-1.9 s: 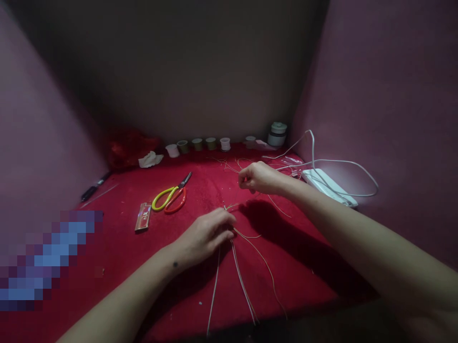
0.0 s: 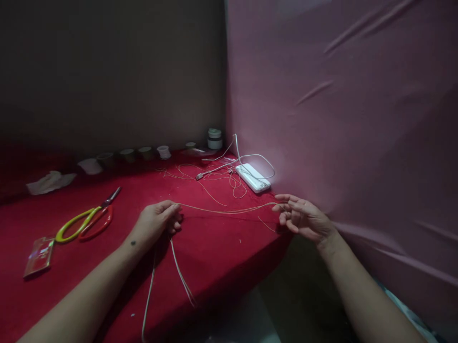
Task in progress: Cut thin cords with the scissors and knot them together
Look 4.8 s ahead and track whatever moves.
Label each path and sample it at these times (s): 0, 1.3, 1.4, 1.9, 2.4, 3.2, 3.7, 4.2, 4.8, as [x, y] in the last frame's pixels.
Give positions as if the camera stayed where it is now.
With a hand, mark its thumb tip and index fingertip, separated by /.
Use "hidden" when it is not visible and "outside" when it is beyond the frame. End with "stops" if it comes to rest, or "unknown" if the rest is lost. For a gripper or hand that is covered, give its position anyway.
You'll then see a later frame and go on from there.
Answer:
bunch of thin knotted cords: [174, 219] [170, 225] [165, 221] stops
left hand: [183, 207]/[182, 214] [174, 213]/[173, 201] [163, 215]/[165, 206] [163, 240]/[170, 240] [162, 223]/[165, 219] [168, 225]/[172, 224] [168, 225]/[168, 229] [170, 227]/[168, 231] [170, 228]/[170, 235]
right hand: [288, 205]/[277, 200] [192, 210]/[187, 203] [185, 211]/[178, 202] [183, 206]/[181, 209] [170, 206]/[172, 208] [184, 200]/[179, 200] [171, 219]/[168, 221] [168, 217]/[167, 219] [169, 214]/[168, 219]

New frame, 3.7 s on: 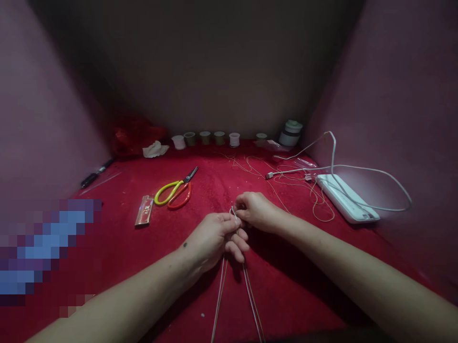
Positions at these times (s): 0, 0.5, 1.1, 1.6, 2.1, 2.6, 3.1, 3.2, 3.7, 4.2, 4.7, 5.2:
left hand: [242, 223]/[244, 228] [245, 226]/[243, 231] [245, 227]/[245, 236] [245, 227]/[246, 234] [244, 227]/[244, 234] [229, 205]/[228, 210] [240, 202]/[239, 205] [241, 202]/[240, 206] [252, 206]/[249, 209] [254, 191]/[252, 195] [293, 201]/[291, 201] [299, 196]/[291, 200]
right hand: [241, 214]/[238, 215] [239, 211]/[238, 213] [240, 208]/[237, 212] [241, 208]/[236, 211] [239, 207]/[235, 211] [256, 206]/[256, 214] [297, 216]/[300, 220] [302, 218]/[304, 221] [308, 214]/[312, 218] [306, 206]/[308, 209] [309, 200]/[311, 202] [345, 215]/[343, 215]

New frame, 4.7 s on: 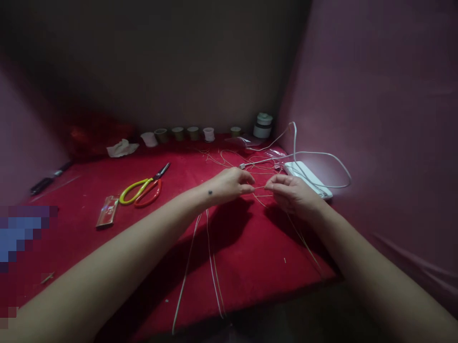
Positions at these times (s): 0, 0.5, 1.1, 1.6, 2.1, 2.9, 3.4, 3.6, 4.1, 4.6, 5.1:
bunch of thin knotted cords: [208, 210] [209, 207] [217, 223] [215, 205] [205, 204] [200, 209] [200, 202] [201, 201] [201, 201] [202, 205] [207, 209]
left hand: [254, 188]/[254, 188] [261, 183]/[255, 188] [288, 187]/[280, 194] [248, 136]/[248, 139] [190, 179]/[189, 181] [182, 231]/[176, 230] [150, 176]/[147, 177] [163, 154]/[160, 152] [172, 182]/[179, 180] [193, 208]/[195, 208] [200, 233]/[215, 224]
right hand: [267, 185]/[270, 188] [296, 195]/[296, 196] [353, 224]/[352, 224] [383, 262]/[377, 260] [345, 257]/[340, 251] [217, 243]/[218, 242] [220, 244]/[221, 245] [220, 242]/[221, 246] [219, 212]/[220, 209] [222, 203]/[218, 203] [207, 210]/[211, 220]

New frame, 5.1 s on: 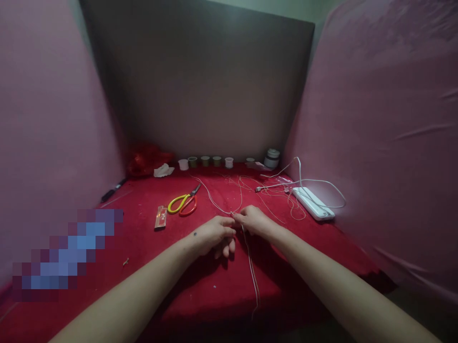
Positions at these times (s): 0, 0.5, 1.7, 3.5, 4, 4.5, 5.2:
left hand: [237, 234]/[245, 230] [236, 227]/[241, 230] [229, 231]/[230, 233] [237, 218]/[238, 224] [232, 218]/[232, 224] [207, 202]/[206, 203] [245, 236]/[237, 239]
right hand: [237, 219]/[241, 227] [234, 212]/[233, 216] [240, 213]/[242, 216] [246, 217]/[243, 217] [243, 219]/[234, 213] [241, 209]/[242, 211] [245, 209]/[244, 210]

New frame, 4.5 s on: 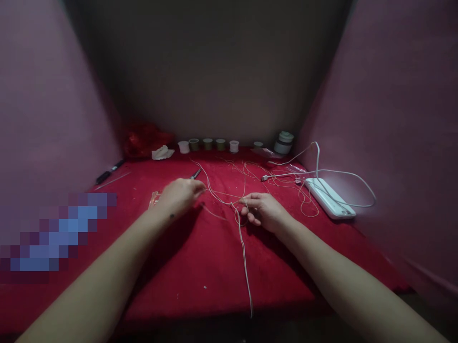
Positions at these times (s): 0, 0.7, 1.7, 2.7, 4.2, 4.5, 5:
left hand: [204, 191]/[204, 192] [244, 232]/[235, 235] [238, 228]/[234, 232] [242, 226]/[233, 229] [244, 229]/[237, 228] stops
right hand: [242, 201]/[242, 203] [246, 202]/[245, 202] [284, 170]/[286, 170] [283, 178]/[283, 171] [237, 202]/[235, 203] stops

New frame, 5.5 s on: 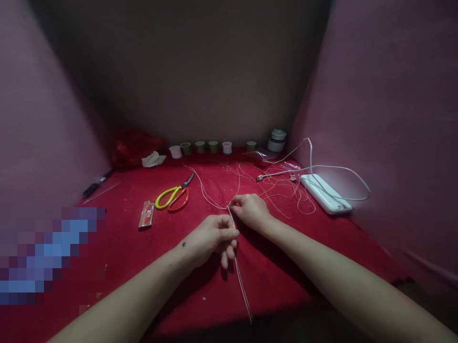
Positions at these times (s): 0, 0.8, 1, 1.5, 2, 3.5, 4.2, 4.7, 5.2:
left hand: [243, 233]/[234, 233] [236, 221]/[236, 221] [237, 221]/[241, 208] [241, 232]/[243, 235] [235, 222]/[240, 227] [228, 226]/[227, 226] [224, 215]/[222, 217] [225, 212]/[223, 212] [230, 217]/[228, 219]
right hand: [235, 206]/[231, 206] [241, 210]/[247, 214] [242, 200]/[244, 201] [244, 197]/[243, 195] [242, 199]/[242, 196] [242, 202]/[238, 197] [236, 213]/[231, 212] [229, 216]/[227, 212] [235, 208]/[232, 211]

